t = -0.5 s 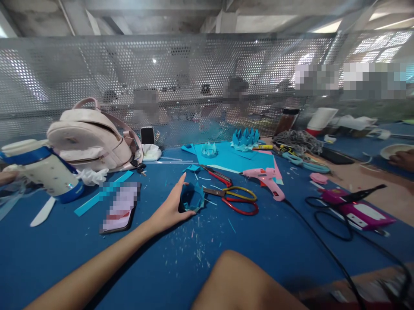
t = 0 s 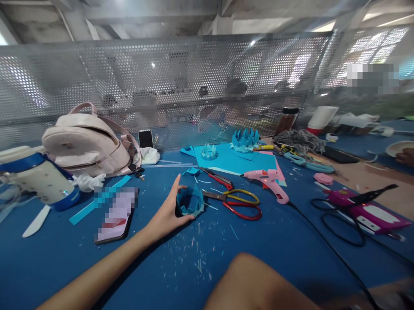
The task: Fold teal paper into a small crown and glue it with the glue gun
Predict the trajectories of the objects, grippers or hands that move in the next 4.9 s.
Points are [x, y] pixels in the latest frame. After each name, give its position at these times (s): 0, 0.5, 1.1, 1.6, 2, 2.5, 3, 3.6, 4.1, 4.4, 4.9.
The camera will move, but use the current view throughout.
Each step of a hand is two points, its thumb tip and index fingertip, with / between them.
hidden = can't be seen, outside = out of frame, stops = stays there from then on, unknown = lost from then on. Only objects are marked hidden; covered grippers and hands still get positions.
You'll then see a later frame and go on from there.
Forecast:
teal paper crown with pale band: [190, 201] [184, 202] [187, 206] [189, 206] [189, 205] [190, 205] [187, 200] [194, 206] [197, 209] stops

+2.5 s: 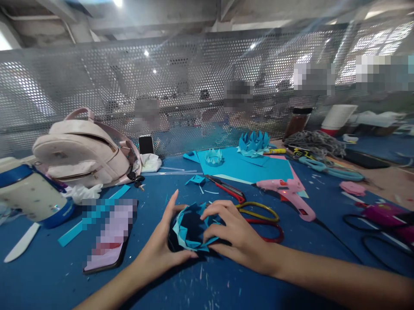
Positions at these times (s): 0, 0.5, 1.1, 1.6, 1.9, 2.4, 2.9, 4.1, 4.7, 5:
teal paper crown with pale band: [196, 227] [192, 222] [201, 234] [205, 236] [205, 236] [203, 238] [204, 239] [201, 236] [204, 234] [204, 243]
left hand: [198, 254]/[176, 193] [193, 242]/[169, 190] [209, 259]/[183, 198] [196, 240]/[191, 209] [197, 230]/[198, 221] [199, 225]/[201, 219] [197, 225]/[201, 219] [195, 226]/[195, 219] [177, 213]/[200, 218] [184, 229]/[192, 232]
right hand: [210, 240]/[206, 242] [206, 256]/[202, 233] [214, 233]/[208, 229] [219, 238]/[219, 242] [212, 250]/[210, 241] [206, 255]/[196, 231] [205, 256]/[196, 233] [208, 249]/[201, 234] [217, 218]/[217, 226] [222, 223]/[220, 231]

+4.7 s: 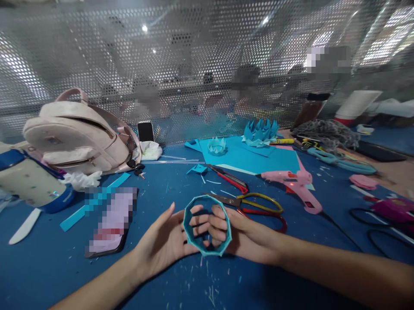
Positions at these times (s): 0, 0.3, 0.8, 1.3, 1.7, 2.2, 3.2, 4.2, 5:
teal paper crown with pale band: [207, 226] [208, 236] [206, 250] [205, 246] [206, 244] [206, 245] [203, 238] stops
left hand: [179, 203]/[203, 209] [187, 221]/[195, 224] [182, 222]/[185, 246] [182, 220]/[184, 242] [183, 222]/[185, 236] [182, 228]/[185, 234] [184, 217]/[187, 223] [182, 218]/[188, 221] [182, 220]/[190, 226]
right hand: [222, 211]/[221, 219] [228, 216]/[224, 224] [226, 228]/[221, 233] [223, 225]/[221, 232] [224, 224]/[221, 229] [225, 227]/[222, 232] [221, 221]/[218, 226] stops

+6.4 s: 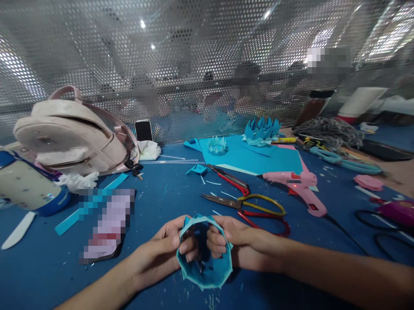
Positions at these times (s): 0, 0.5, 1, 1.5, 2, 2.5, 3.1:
teal paper crown with pale band: [204, 251] [203, 237] [206, 236] [203, 246] [204, 255] stops
left hand: [181, 237]/[196, 232] [184, 225]/[195, 216] [190, 220]/[189, 212] [186, 222]/[189, 222] [188, 227]/[188, 229] stops
right hand: [226, 238]/[217, 234] [223, 228]/[216, 224] [215, 264]/[207, 249] [213, 278]/[206, 257] [216, 287]/[207, 263] [217, 279]/[199, 251] [215, 274]/[197, 249]

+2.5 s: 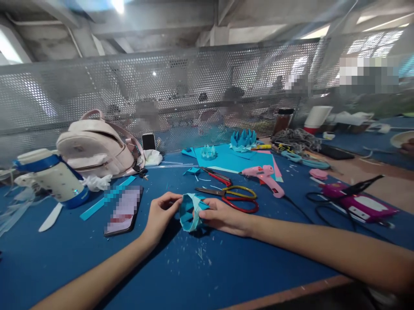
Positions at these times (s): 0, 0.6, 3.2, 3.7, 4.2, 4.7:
teal paper crown with pale band: [193, 213] [193, 212] [179, 209] [180, 209] [184, 197] [180, 192]
left hand: [184, 199]/[185, 200] [184, 199]/[185, 202] [178, 201]/[178, 196] [178, 200]/[177, 196] [175, 194]/[174, 190] [174, 192]/[173, 187]

